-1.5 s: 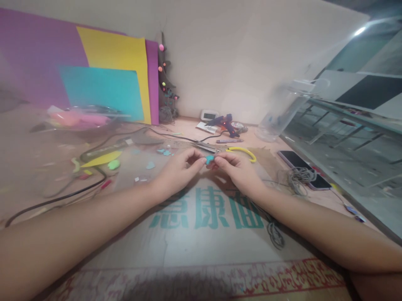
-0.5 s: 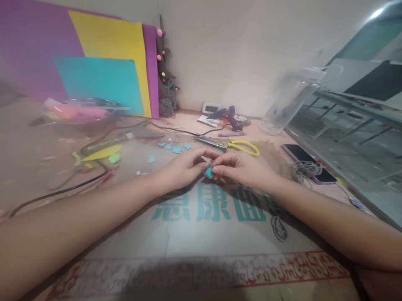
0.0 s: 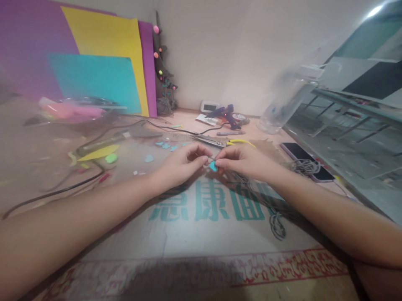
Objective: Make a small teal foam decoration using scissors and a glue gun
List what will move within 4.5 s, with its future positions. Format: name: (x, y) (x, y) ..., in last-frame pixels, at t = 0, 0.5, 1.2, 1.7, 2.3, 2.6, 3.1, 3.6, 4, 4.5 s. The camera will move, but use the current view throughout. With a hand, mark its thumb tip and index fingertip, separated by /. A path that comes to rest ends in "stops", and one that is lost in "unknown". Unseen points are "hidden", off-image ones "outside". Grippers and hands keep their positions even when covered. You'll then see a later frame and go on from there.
left hand: (209, 158)/(210, 159) (209, 158)/(207, 163) (211, 162)/(213, 166) (213, 162)/(214, 169) (210, 158)/(206, 169) stops
right hand: (214, 165)/(215, 168) (216, 157)/(216, 161) (216, 155)/(215, 159) (215, 155)/(214, 159) (215, 155)/(213, 160) (215, 155)/(214, 161) (214, 157)/(214, 164) (214, 158)/(213, 166) (215, 157)/(215, 165) (218, 146)/(212, 159)

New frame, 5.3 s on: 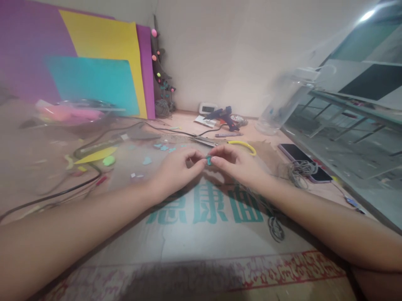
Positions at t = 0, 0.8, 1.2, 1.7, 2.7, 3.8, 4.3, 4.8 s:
left hand: (205, 161)/(204, 167) (206, 165)/(204, 170) (204, 161)/(203, 167) (203, 157)/(202, 164) (205, 155)/(203, 161) (204, 153)/(203, 163) (207, 156)/(202, 165) (202, 152)/(200, 161)
right hand: (210, 160)/(210, 157) (211, 163)/(213, 165) (214, 153)/(211, 161) (215, 154)/(216, 153) (208, 161)/(207, 159) (213, 156)/(214, 162) (213, 157)/(214, 163) (208, 165)/(202, 154)

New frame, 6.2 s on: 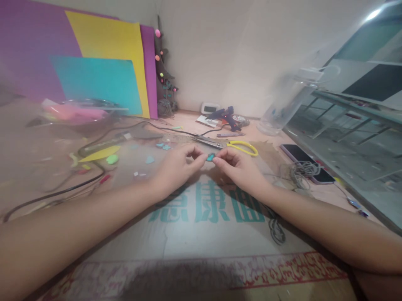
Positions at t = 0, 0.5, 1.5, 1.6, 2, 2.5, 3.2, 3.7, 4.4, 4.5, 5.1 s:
left hand: (205, 157)/(202, 163) (206, 155)/(202, 163) (208, 157)/(204, 165) (209, 156)/(204, 165) (202, 148)/(203, 157) (209, 158)/(213, 158) (211, 157)/(212, 153) (208, 156)/(206, 162) (207, 156)/(210, 154) (206, 155)/(209, 154) (210, 165)/(208, 159)

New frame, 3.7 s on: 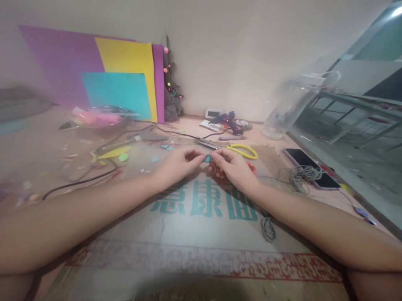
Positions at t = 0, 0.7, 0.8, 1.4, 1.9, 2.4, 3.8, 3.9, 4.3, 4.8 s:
left hand: (206, 157)/(205, 162) (205, 157)/(209, 155) (204, 156)/(208, 155) (208, 165)/(206, 159) (206, 164)/(207, 163) (205, 162)/(205, 156) (207, 158)/(204, 164) (206, 158)/(203, 164) (204, 152)/(201, 159) (207, 159)/(210, 156)

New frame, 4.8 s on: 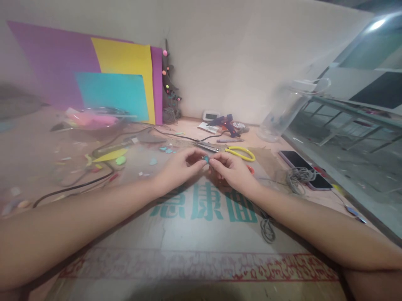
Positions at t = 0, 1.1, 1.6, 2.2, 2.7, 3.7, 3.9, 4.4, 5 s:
dark blue hot glue gun: (225, 122) (225, 122) (225, 119) (244, 111) (219, 119) (235, 153) (229, 161) (230, 156) (231, 160)
right hand: (208, 160)/(210, 165) (235, 134)/(237, 127) (225, 128)/(227, 124) (235, 122)/(235, 127) (216, 129)/(219, 132) (227, 167)/(214, 166) (224, 174)/(215, 175) (225, 169)/(214, 169) (222, 172)/(216, 172)

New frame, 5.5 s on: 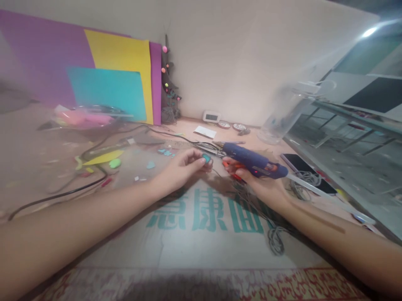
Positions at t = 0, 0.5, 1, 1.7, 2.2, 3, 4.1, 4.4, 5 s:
dark blue hot glue gun: (252, 161) (248, 165) (246, 164) (245, 165) (245, 165) (245, 165) (250, 161) (273, 143) (223, 118)
right hand: (234, 167)/(227, 164) (235, 170)/(234, 171) (233, 170)/(238, 172) (233, 170)/(236, 171) (233, 170)/(233, 165) (232, 170)/(234, 168) (239, 164)/(237, 164) (261, 147)/(247, 156) (221, 122)/(223, 122)

